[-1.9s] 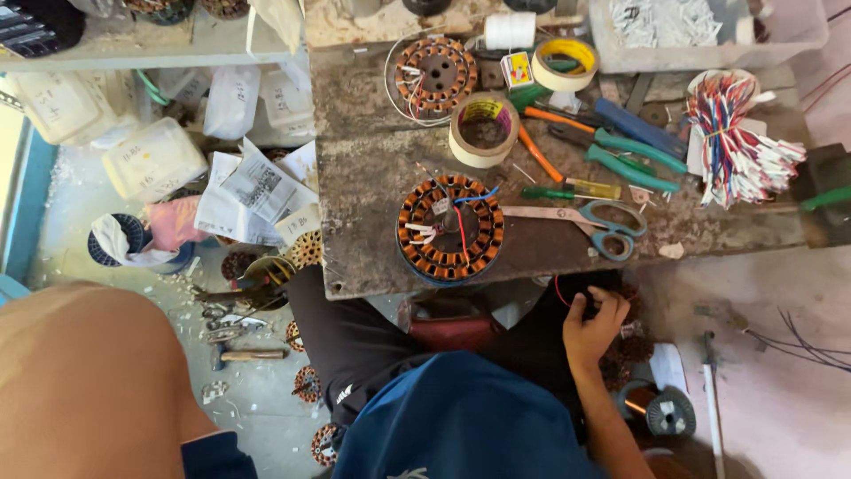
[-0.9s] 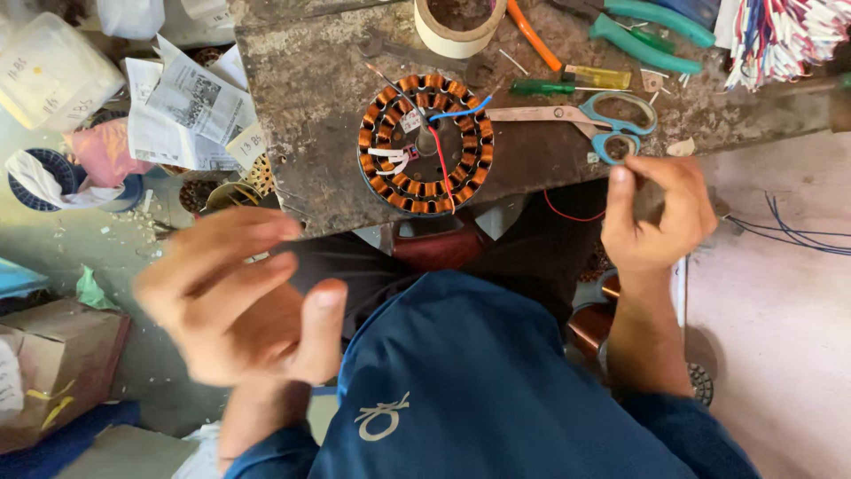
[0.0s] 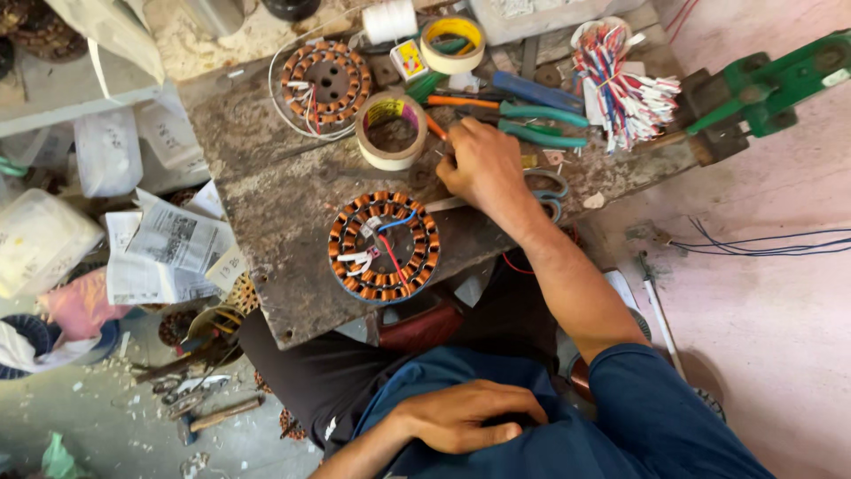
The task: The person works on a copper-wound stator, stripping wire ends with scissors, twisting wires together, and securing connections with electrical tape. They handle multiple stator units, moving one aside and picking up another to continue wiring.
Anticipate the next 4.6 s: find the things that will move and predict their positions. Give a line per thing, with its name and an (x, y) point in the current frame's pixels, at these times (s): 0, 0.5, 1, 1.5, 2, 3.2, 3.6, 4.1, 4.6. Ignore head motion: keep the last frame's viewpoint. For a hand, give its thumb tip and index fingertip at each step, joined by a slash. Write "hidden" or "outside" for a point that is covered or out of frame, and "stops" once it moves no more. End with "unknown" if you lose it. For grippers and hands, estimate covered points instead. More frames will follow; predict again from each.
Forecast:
long white wire sleeving: (274, 93) (274, 93) (274, 93) (269, 104) (184, 143) (331, 316) (325, 361) (334, 357) (332, 355)
short white sleeve piece: (440, 153) (486, 147) hidden hidden hidden hidden hidden hidden (433, 348)
left hand: (518, 436)/(533, 425) (496, 435)/(502, 417) (353, 432)/(371, 415) (258, 85)/(242, 88) (156, 135)/(147, 148) (198, 441)/(172, 424) (429, 388)/(420, 369) (434, 382)/(428, 373) (419, 365)/(418, 360)
right hand: (447, 158)/(456, 147) (493, 153)/(505, 147) (473, 160)/(475, 143) (489, 280)/(490, 270) (471, 289)/(473, 280) (475, 340)/(477, 333) (437, 377)/(441, 364) (443, 373)/(448, 360) (512, 247)/(516, 244)

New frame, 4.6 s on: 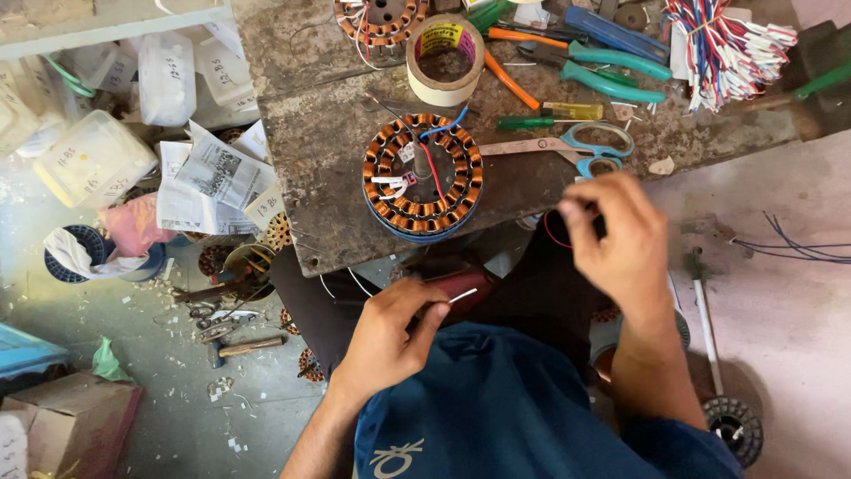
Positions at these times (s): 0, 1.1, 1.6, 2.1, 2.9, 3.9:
blue-handled scissors: (558, 145) (617, 281) (552, 286) (552, 286) (544, 282) (558, 294)
long white wire sleeving: (362, 285) (403, 269) (518, 270) (515, 272) (501, 267) (483, 262)
short white sleeve piece: (463, 295) (546, 263) (572, 259) (565, 260) (554, 253) hidden
left hand: (446, 309)/(446, 304) (526, 276)/(525, 269) (551, 271)/(549, 264) (548, 270)/(545, 262) (537, 261)/(535, 255) (564, 287)/(573, 262)
right hand: (566, 205)/(571, 201) (601, 359)/(583, 291) (534, 357)/(538, 312) (531, 352)/(535, 310) (525, 346)/(530, 307) (555, 325)/(569, 299)

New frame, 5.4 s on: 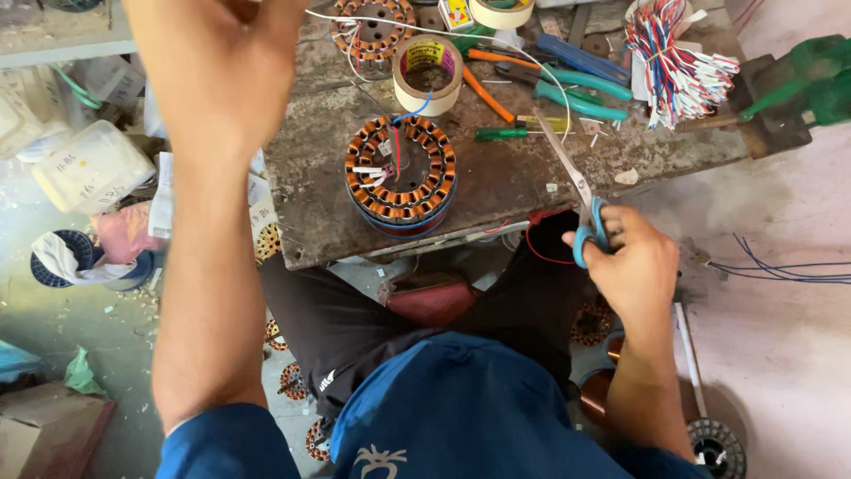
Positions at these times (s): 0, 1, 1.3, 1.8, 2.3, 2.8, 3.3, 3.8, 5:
blue-handled scissors: (586, 200) (483, 158) stops
short white sleeve piece: hidden (430, 280) (443, 276) (445, 275) (441, 186) (421, 175) (421, 176) (420, 181) (419, 183)
right hand: (572, 233)/(598, 218) (499, 241)/(499, 218) (449, 274)/(452, 262) (453, 279)/(458, 265) (449, 187)/(456, 179) (431, 172)/(430, 161) (428, 175)/(431, 164) (427, 182)/(424, 167) (434, 182)/(425, 165)

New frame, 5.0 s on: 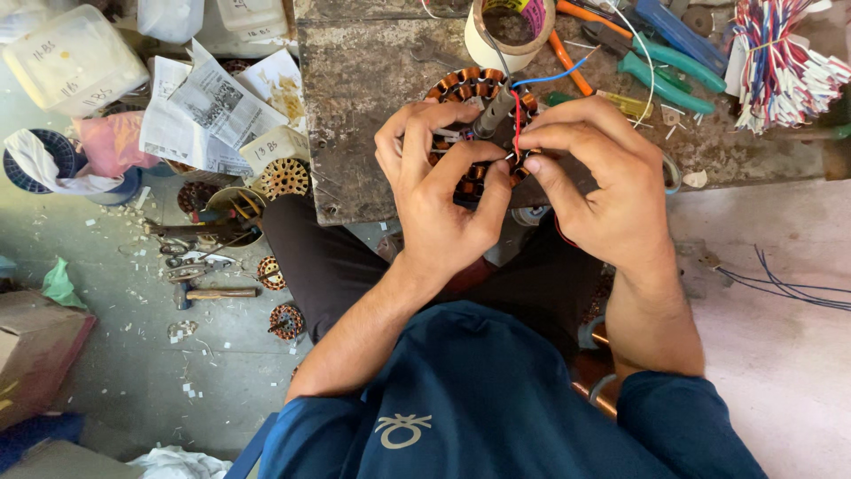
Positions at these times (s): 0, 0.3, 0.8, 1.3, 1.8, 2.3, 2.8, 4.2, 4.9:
green-handled screwdriver: (562, 100) (562, 100) (562, 100) (562, 100) (562, 100) (562, 100) (562, 100) (731, 146) (644, 155)
left hand: (497, 168)/(496, 157) (501, 165)/(499, 155) (499, 163)/(501, 151) (499, 164)/(496, 153) (500, 160)/(499, 151) (498, 159)/(496, 153) (500, 166)/(498, 158) (500, 179)/(501, 160) (498, 186)/(499, 162)
right hand: (529, 158)/(528, 138) (531, 159)/(526, 141) (532, 157)/(527, 140) (530, 159)/(528, 139) (528, 162)/(529, 143) (537, 176)/(519, 157) (557, 185)/(522, 157) (666, 137)/(743, 109) (578, 167)/(646, 147)

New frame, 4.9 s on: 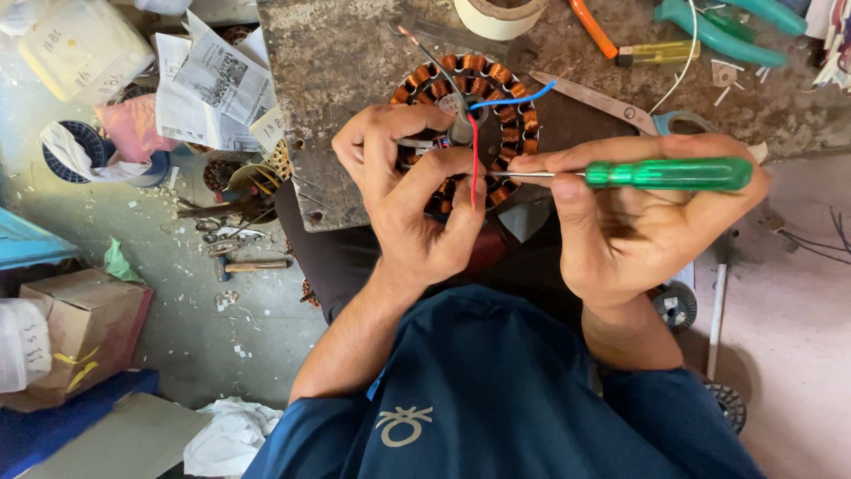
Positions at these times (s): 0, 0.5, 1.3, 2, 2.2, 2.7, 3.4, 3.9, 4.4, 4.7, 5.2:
green-handled screwdriver: (638, 174) (607, 223) (636, 181) (656, 185) (648, 189) (628, 211) (624, 225) (617, 232) (660, 55) (606, 67) (599, 77)
left hand: (475, 188)/(472, 162) (480, 182)/(473, 166) (479, 181)/(467, 169) (507, 214)/(478, 164) (510, 206)/(476, 160) (511, 205)/(472, 168) (503, 198)/(473, 164) (500, 192)/(475, 165) (467, 194)/(417, 136) (385, 129)/(361, 82) (492, 160)/(462, 115)
right hand: (566, 170)/(655, 146) (535, 195)/(608, 180) (563, 170)/(645, 159) (577, 176)/(657, 153) (572, 170)/(664, 162) (557, 178)/(637, 169) (547, 193)/(622, 181) (547, 201)/(615, 188) (665, 87)/(684, 58) (654, 82)/(648, 54) (576, 217)/(583, 211)

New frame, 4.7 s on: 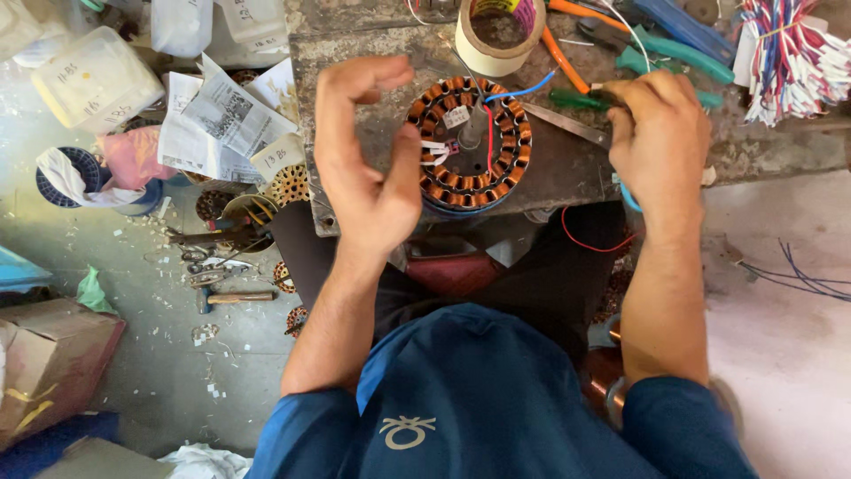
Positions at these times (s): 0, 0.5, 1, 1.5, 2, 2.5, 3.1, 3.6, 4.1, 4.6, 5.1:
copper-wound stator with red and blue leads: (465, 142) (470, 149) (316, 96) (274, 135) (302, 193) (502, 283) (504, 296) (457, 308) (434, 298) (432, 299) (294, 311)
left hand: (406, 132)/(394, 90) (495, 155)/(472, 116) (249, 115)/(284, 75) (199, 175)/(229, 128) (219, 195)/(258, 167) (359, 273)/(404, 254) (327, 320)/(402, 244) (435, 340)/(412, 289) (346, 336)/(338, 335) (383, 334)/(367, 305) (254, 330)/(248, 344)
right hand: (619, 115)/(612, 92) (561, 224)/(566, 218) (501, 263)/(505, 256) (446, 278)/(447, 271) (442, 293)/(441, 269) (565, 266)/(509, 231) (558, 273)/(490, 247) (484, 280)/(447, 256) (439, 277)/(416, 249) (427, 286)/(417, 253) (340, 299)/(322, 247)

